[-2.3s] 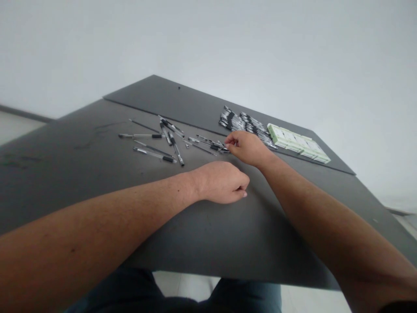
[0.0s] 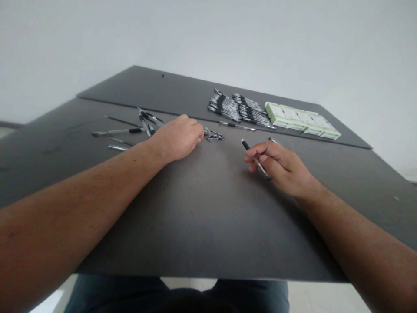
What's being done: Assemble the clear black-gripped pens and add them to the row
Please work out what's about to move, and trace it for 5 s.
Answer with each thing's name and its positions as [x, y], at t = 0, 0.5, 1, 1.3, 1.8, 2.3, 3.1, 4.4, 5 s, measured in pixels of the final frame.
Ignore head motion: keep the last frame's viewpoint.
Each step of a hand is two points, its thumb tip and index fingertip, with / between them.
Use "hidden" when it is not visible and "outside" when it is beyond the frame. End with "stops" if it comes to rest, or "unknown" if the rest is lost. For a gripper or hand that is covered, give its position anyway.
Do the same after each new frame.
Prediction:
clear pen with black grip: [256, 160] [251, 153] [253, 155] [252, 156] [252, 157] [252, 158] [246, 164] stops
thin black ink refill: [194, 121] [215, 113] [217, 125] [223, 129] [223, 131] [223, 132] hidden hidden hidden
left hand: [198, 137]/[198, 139] [207, 119]/[212, 119] [203, 104]/[198, 106] [207, 107]/[201, 109] [207, 108]/[202, 111] [208, 110]/[203, 111] [232, 158]/[232, 160] [167, 136]/[162, 138] [181, 141]/[181, 141]
right hand: [256, 155]/[246, 156] [251, 162]/[248, 149] [252, 157]/[247, 159] [249, 158]/[247, 159] [251, 159]/[246, 159] [251, 159]/[246, 160] [246, 168]/[245, 168] stops

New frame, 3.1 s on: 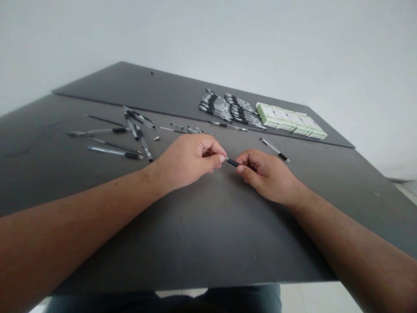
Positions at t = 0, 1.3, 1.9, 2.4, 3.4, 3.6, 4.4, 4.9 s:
small silver pen tip: [156, 138] hidden hidden [214, 158] [218, 167] [219, 164] stops
left hand: [223, 160]/[223, 161] [155, 136]/[150, 139] [170, 142]/[171, 142] [206, 158]/[207, 160] [214, 165]/[216, 168] [216, 162]/[217, 165] stops

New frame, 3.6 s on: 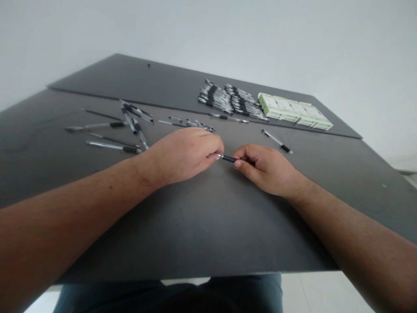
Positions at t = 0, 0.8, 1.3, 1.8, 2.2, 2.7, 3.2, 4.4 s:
left hand: [216, 155]/[216, 157] [217, 156]/[213, 157] [217, 156]/[214, 157] [217, 156]/[215, 157] [217, 156]/[215, 158] [217, 157]/[214, 160] [217, 157]/[214, 161] [202, 149]/[204, 148]

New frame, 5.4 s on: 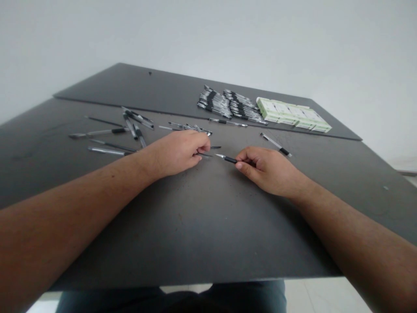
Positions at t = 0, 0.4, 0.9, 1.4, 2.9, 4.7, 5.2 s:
clear pen with black grip: [235, 161] [235, 162] [237, 158] [237, 158] [238, 153] hidden hidden
clear pen cap with black clip: [206, 155] [207, 155] [212, 146] [213, 146] [225, 147] hidden hidden
clear pen with black grip: [141, 139] [141, 139] [141, 139] [141, 139] [141, 139] [108, 143] hidden
left hand: [195, 155]/[203, 154] [197, 156]/[203, 155] [205, 149]/[206, 146] [206, 149]/[206, 146] [216, 152]/[210, 145] [222, 150]/[231, 149] [224, 149]/[233, 149]
right hand: [237, 165]/[236, 166] [237, 165]/[236, 166] [242, 162]/[239, 163] [242, 162]/[239, 163] [244, 156]/[239, 158] [146, 138]/[148, 132] unknown

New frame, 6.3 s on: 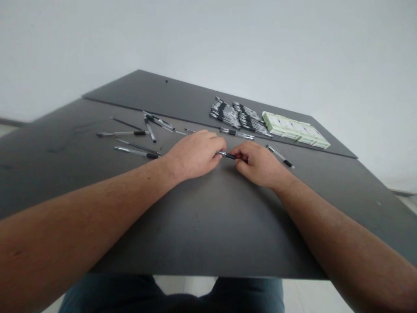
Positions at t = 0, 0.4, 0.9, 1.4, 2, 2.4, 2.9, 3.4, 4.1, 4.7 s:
clear pen with black grip: [230, 156] [228, 159] [229, 161] [232, 154] [233, 136] [232, 134] hidden hidden hidden hidden
clear pen with black grip: [158, 121] [158, 121] [158, 121] [158, 121] [158, 121] [158, 121] [158, 121] [158, 121] [155, 118] [159, 110]
left hand: [217, 154]/[221, 152] [220, 159]/[220, 158] [220, 160]/[218, 160] [218, 155]/[219, 152] [218, 159]/[218, 159] [218, 161]/[218, 161] [228, 181]/[224, 184] [230, 190]/[224, 189] [231, 192]/[238, 180] [232, 192]/[230, 185]
right hand: [238, 162]/[229, 159] [231, 162]/[225, 163] [229, 163]/[224, 165] [235, 157]/[229, 156] [236, 140]/[232, 138] [237, 136]/[234, 135] [229, 135]/[226, 135] [185, 122]/[181, 121] [167, 123]/[163, 124] [175, 119]/[172, 120]

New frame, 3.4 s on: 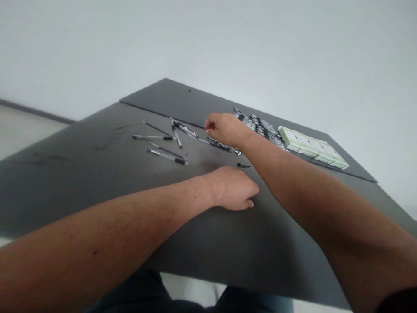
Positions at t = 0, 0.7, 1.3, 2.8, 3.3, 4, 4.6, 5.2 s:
clear pen with black grip: [186, 130] [182, 125] [189, 119] [277, 162] [276, 161] [275, 162] stops
left hand: [251, 202]/[244, 200] [252, 204]/[258, 192] [252, 204]/[250, 197] [228, 160]/[227, 160] [236, 150]/[234, 152] [238, 152]/[234, 152] [228, 148]/[226, 147] [223, 139]/[223, 139]
right hand: [209, 131]/[205, 129] [191, 130]/[187, 131] [200, 128]/[197, 128] [272, 163]/[263, 167] [271, 161]/[261, 165] [270, 161]/[261, 167] stops

